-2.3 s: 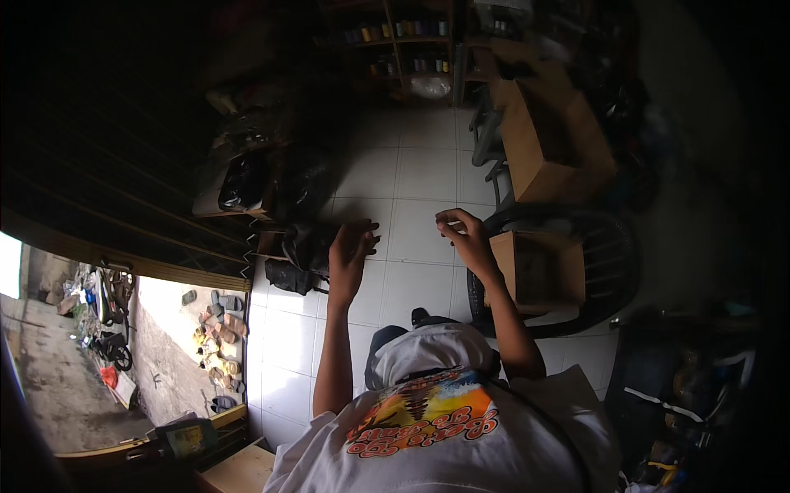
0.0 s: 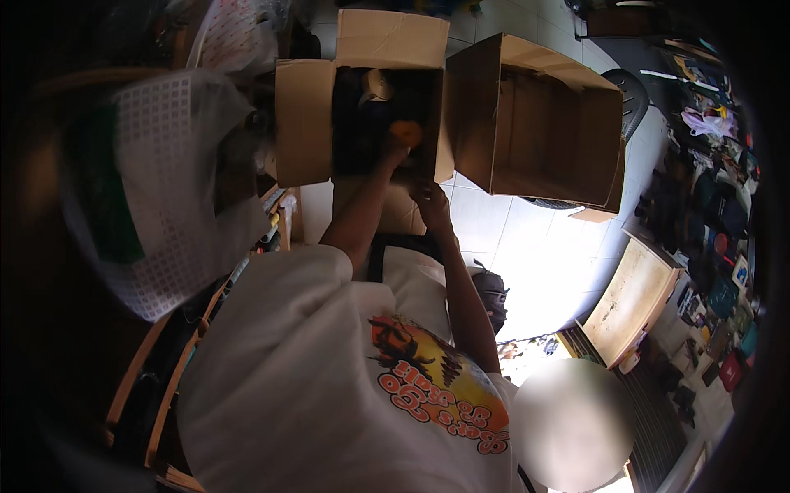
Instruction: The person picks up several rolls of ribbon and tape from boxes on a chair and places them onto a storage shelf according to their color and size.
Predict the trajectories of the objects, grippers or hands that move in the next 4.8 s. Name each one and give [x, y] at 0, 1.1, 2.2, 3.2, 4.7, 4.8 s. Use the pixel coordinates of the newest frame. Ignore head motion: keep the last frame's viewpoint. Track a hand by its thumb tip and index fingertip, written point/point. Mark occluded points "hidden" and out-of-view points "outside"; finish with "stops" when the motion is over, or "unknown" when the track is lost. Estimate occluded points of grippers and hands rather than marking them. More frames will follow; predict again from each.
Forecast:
yellow-orange ribbon roll: [405, 133] [408, 133] [498, 222] [605, 322] [704, 250] [705, 249]
left hand: [411, 142]/[404, 133] [417, 139]/[396, 134] [494, 215]/[491, 192] [608, 320]/[611, 308] [700, 255]/[705, 243] [701, 255]/[706, 243]
right hand: [413, 193]/[419, 182] [413, 194]/[418, 186] [510, 230]/[516, 208] [612, 332]/[612, 320] [704, 259]/[705, 249] [705, 258]/[706, 249]

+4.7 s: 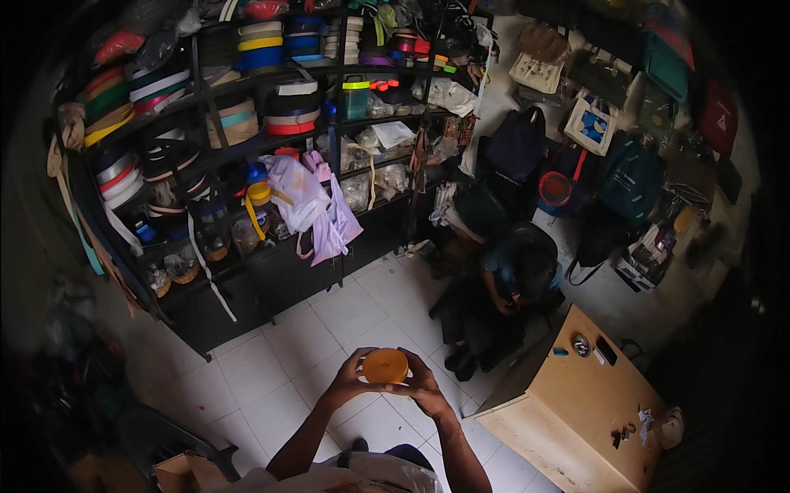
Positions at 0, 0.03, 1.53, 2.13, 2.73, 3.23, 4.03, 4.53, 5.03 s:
yellow-orange ribbon roll: [385, 366] [391, 357] [457, 114] [454, 57] [447, 58] [446, 60] hidden hidden hidden
left hand: [389, 391]/[378, 353] [394, 382]/[385, 345] [452, 119]/[455, 102] [459, 95]/[458, 84] [455, 83]/[452, 73] [454, 81]/[450, 69] [402, 127]/[395, 120] [358, 242]/[347, 246] [309, 367]/[300, 380]
right hand: [386, 389]/[400, 352] [392, 380]/[405, 345] [452, 119]/[461, 117] [453, 59]/[461, 56] [447, 59]/[448, 58] [450, 60]/[448, 58] [411, 118]/[409, 118] [358, 241]/[351, 247] [288, 343]/[287, 349]

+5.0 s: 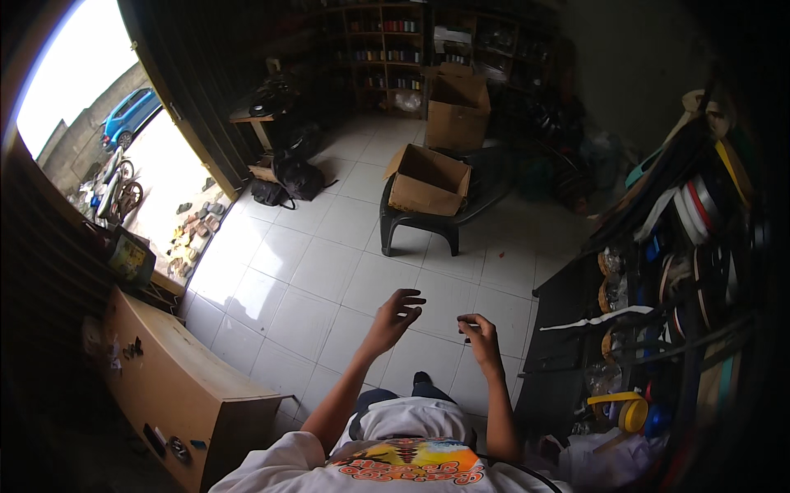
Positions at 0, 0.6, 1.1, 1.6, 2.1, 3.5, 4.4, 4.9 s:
black webbing roll: hidden hidden hidden hidden hidden [457, 94] [449, 49] [419, 46]
left hand: [417, 310]/[416, 295] [295, 202]/[294, 201] [313, 134]/[315, 134] [329, 100]/[332, 102] [370, 67]/[373, 70] [461, 95]/[462, 96] [447, 46]/[456, 53] [416, 43]/[425, 48]
right hand: [459, 324]/[457, 321] [311, 191]/[312, 191] [336, 144]/[338, 146] [347, 91]/[349, 94] [387, 72]/[390, 75] [436, 89]/[439, 94] [452, 45]/[459, 47] [419, 45]/[426, 48]

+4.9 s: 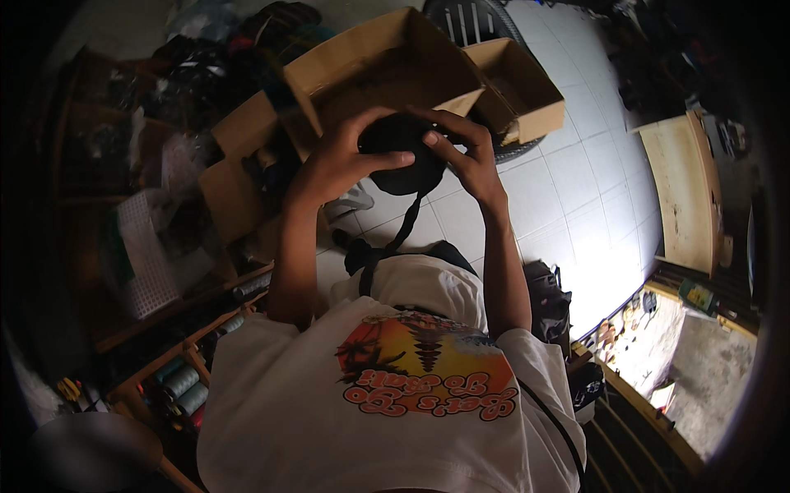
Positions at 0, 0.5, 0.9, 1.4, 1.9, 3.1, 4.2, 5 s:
black webbing roll: [401, 154] [621, 146] [669, 142] [698, 134] [694, 84] hidden hidden hidden
left hand: [413, 161]/[404, 123] [624, 148]/[605, 127] [675, 143]/[663, 136] [701, 135]/[692, 129] [695, 80]/[685, 82] unknown
right hand: [424, 135]/[416, 109] [638, 150]/[627, 137] [681, 139]/[673, 138] [703, 147]/[698, 146] [699, 85]/[693, 82] unknown

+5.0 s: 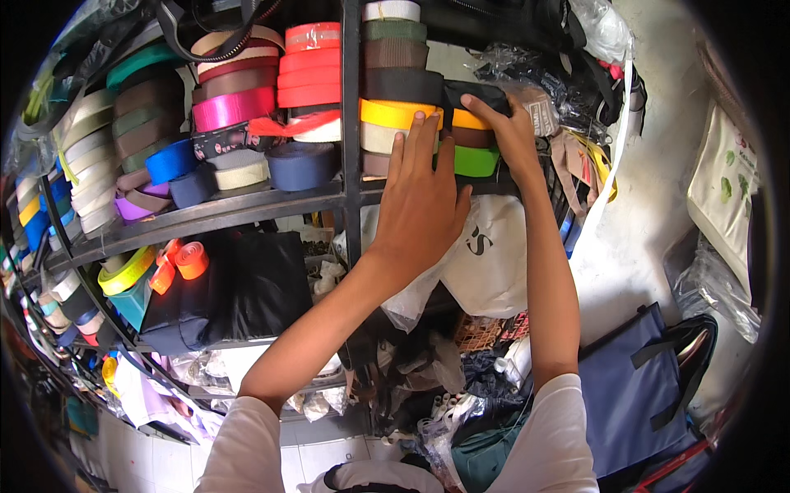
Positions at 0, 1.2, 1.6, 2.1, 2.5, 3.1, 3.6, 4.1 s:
left hand: [463, 188]/[447, 140] [471, 236]/[464, 195] [317, 308]/[316, 282] outside unknown
right hand: [464, 102]/[481, 95] [517, 100]/[514, 101] [447, 273]/[446, 265] [136, 488]/[135, 487] outside unknown

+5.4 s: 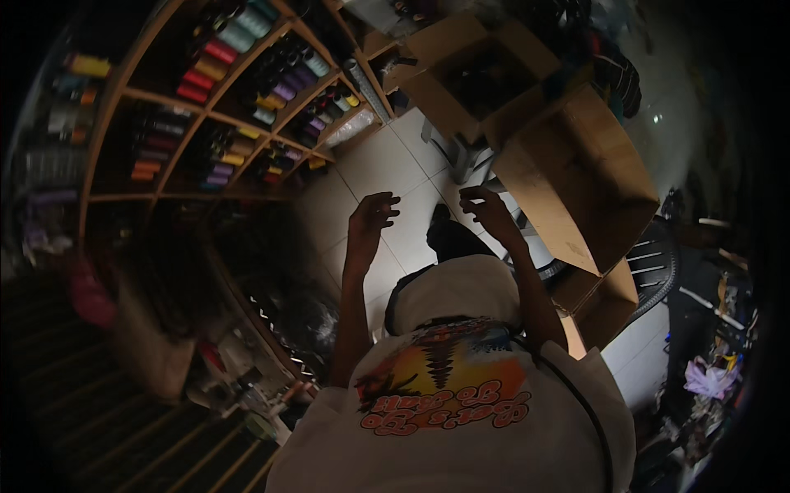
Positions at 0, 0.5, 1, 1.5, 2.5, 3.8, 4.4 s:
navy blue webbing roll: hidden [478, 79] [483, 94] [485, 89] [473, 60] [571, 487] outside
left hand: [385, 205]/[389, 195] [456, 98]/[454, 93] [473, 107]/[476, 89] [482, 103]/[486, 86] [461, 70]/[489, 58] [572, 486]/[576, 473] outside
right hand: [461, 203]/[462, 193] [463, 126]/[470, 125] [450, 120]/[463, 120] [451, 122]/[461, 122] [494, 74]/[502, 76] outside/[567, 492] outside

